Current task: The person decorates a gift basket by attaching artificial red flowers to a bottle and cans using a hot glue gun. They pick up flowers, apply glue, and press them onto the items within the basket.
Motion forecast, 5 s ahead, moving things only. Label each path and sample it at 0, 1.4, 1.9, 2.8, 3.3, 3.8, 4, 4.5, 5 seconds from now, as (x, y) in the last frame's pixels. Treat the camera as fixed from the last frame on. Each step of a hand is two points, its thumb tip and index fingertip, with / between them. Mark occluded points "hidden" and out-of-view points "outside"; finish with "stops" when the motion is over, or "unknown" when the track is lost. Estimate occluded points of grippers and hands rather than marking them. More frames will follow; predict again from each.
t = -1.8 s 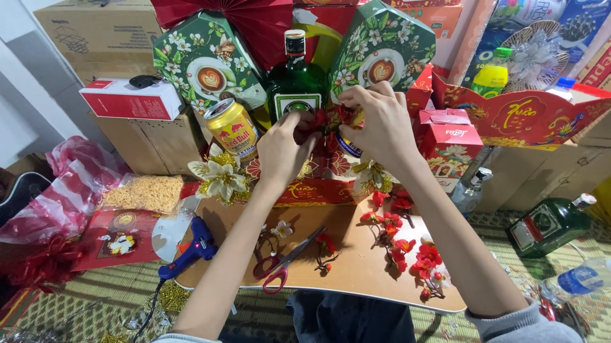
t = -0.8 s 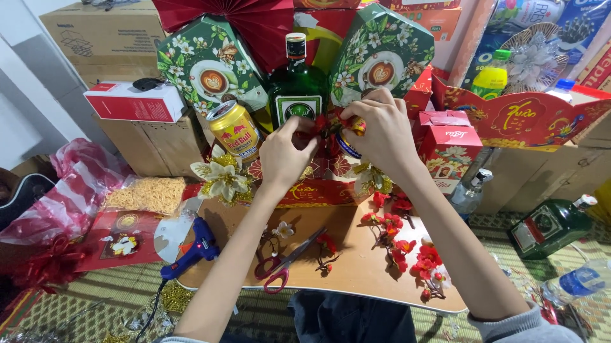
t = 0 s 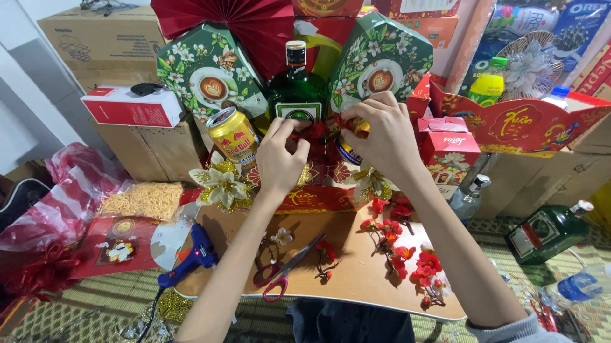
left hand: (300, 142)/(310, 129) (292, 136)/(315, 130) (296, 137)/(307, 133) (165, 169)/(183, 182) (220, 158)/(228, 150) (318, 141)/(316, 116) (325, 133)/(315, 111) (327, 135)/(326, 124) (308, 139)/(308, 127)
right hand: (345, 134)/(346, 120) (350, 128)/(343, 126) (397, 115)/(378, 111) (437, 216)/(434, 216) (463, 246)/(460, 244) (463, 247)/(462, 244) (464, 247)/(462, 244) (464, 249)/(461, 246) (479, 263)/(465, 255)

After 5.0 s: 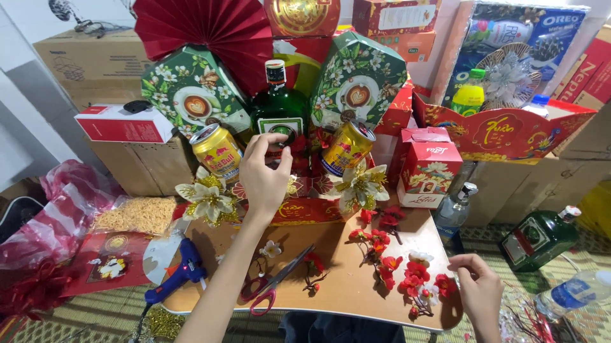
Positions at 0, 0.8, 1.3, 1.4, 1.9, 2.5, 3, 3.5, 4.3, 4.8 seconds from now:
long red blossom branch: (379, 249) (379, 249) (379, 249) (379, 249) (379, 249) (379, 249) (372, 252) (351, 200) (322, 89) (312, 103)
red and white blossom sprig: (422, 281) (422, 281) (422, 281) (422, 281) (422, 281) (412, 276) (403, 284) stops
tiny red sprig with buds: (313, 269) (317, 266) (330, 250) (343, 252) hidden hidden hidden (340, 256) stops
left hand: (286, 151)/(286, 140) (318, 276)/(309, 252) (327, 259)/(329, 241) (339, 258)/(345, 241) (366, 257)/(356, 249) (367, 262)/(363, 262) (363, 272)/(361, 272) (341, 232)/(330, 227) (277, 138)/(280, 127) (286, 123)/(296, 98)
right hand: (465, 272)/(451, 264) (420, 278)/(410, 270) (455, 283)/(452, 277) (457, 286)/(455, 279) (456, 288)/(460, 278) (428, 284)/(421, 274) (384, 260)/(389, 242) (356, 213)/(357, 195) (323, 93)/(326, 78) (318, 106)/(315, 92)

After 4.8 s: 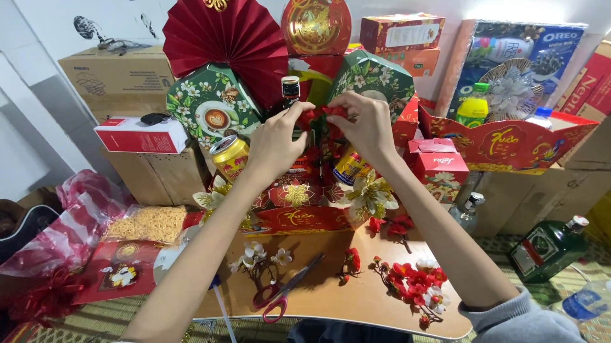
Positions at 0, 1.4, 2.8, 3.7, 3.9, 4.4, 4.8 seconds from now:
left hand: (301, 135)/(311, 112) (310, 129)/(311, 114) (252, 121)/(274, 117) (303, 130)/(303, 117) (307, 128)/(299, 119) stops
right hand: (331, 119)/(329, 105) (335, 125)/(338, 113) (334, 125)/(339, 116) (332, 123)/(333, 113) (329, 121)/(329, 112) stops

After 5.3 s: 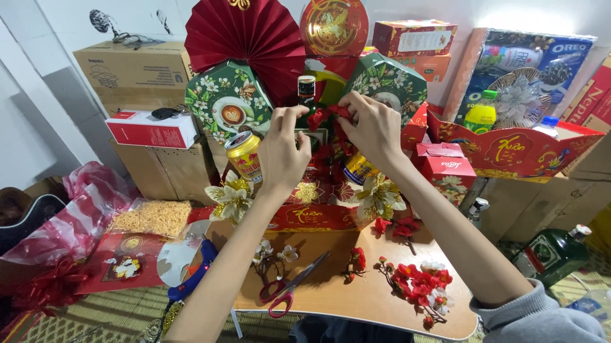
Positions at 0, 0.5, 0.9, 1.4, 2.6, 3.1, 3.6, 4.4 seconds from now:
blue hot glue gun: (202, 261) (202, 261) (202, 261) (202, 261) (206, 273) (189, 279) (239, 300) (266, 295)
long red blossom branch: (328, 115) (333, 114) (335, 110) (332, 122) (364, 268) (369, 275) (368, 279) (363, 278)
left hand: (300, 132)/(307, 113) (317, 129)/(316, 117) (317, 126)/(315, 115) (317, 133)/(315, 124) (189, 299)/(188, 272) (207, 287)/(203, 290) (244, 318)/(260, 309) (274, 311)/(281, 305)
right hand: (341, 119)/(343, 106) (350, 124)/(352, 106) (367, 124)/(364, 100) (336, 138)/(352, 99) (368, 265)/(371, 249) (374, 268)/(383, 261) (381, 297)/(379, 270) (382, 303)/(368, 270)

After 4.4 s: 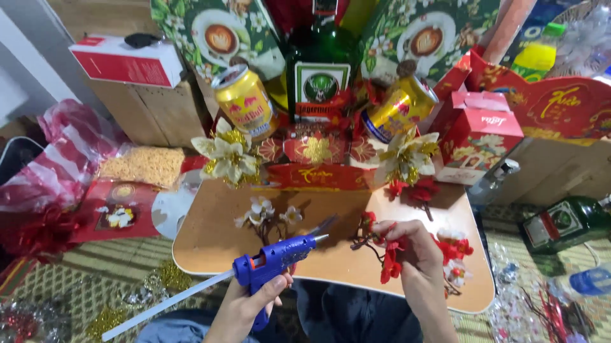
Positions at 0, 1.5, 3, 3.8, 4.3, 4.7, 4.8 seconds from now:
blue hot glue gun: (270, 262) (301, 267) (282, 270) (213, 234) (211, 220) stops
long red blossom branch: (384, 244) (426, 260) (433, 236) (424, 34) (397, 13) (391, 23) (388, 29)
left hand: (280, 277)/(286, 267) (313, 287)/(316, 281) (298, 279)/(278, 263) (213, 255)/(193, 232) (285, 72)/(292, 56) (363, 45)/outside (367, 49)/(375, 7)
right hand: (403, 272)/(391, 237) (447, 291)/(439, 249) (439, 242)/(449, 215) (430, 48)/(432, 31) (409, 22)/outside (400, 34)/(407, 11) (398, 39)/(404, 16)

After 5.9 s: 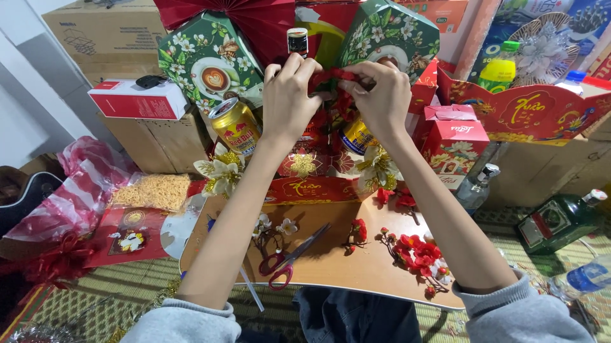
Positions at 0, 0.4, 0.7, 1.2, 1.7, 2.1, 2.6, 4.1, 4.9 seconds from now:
left hand: (317, 92)/(319, 71) (312, 90)/(315, 71) (309, 91)/(315, 71) (308, 90)/(311, 76) (316, 88)/(303, 83) (321, 92)/(304, 79) (321, 91)/(305, 72) (312, 78)/(311, 78) (295, 77)/(283, 85)
right hand: (344, 85)/(346, 69) (350, 87)/(356, 57) (355, 103)/(354, 83) (346, 86)/(345, 71) (348, 80)/(338, 66) (345, 111)/(331, 106) (337, 118)/(336, 109) (339, 117)/(337, 107) (339, 118)/(330, 106)

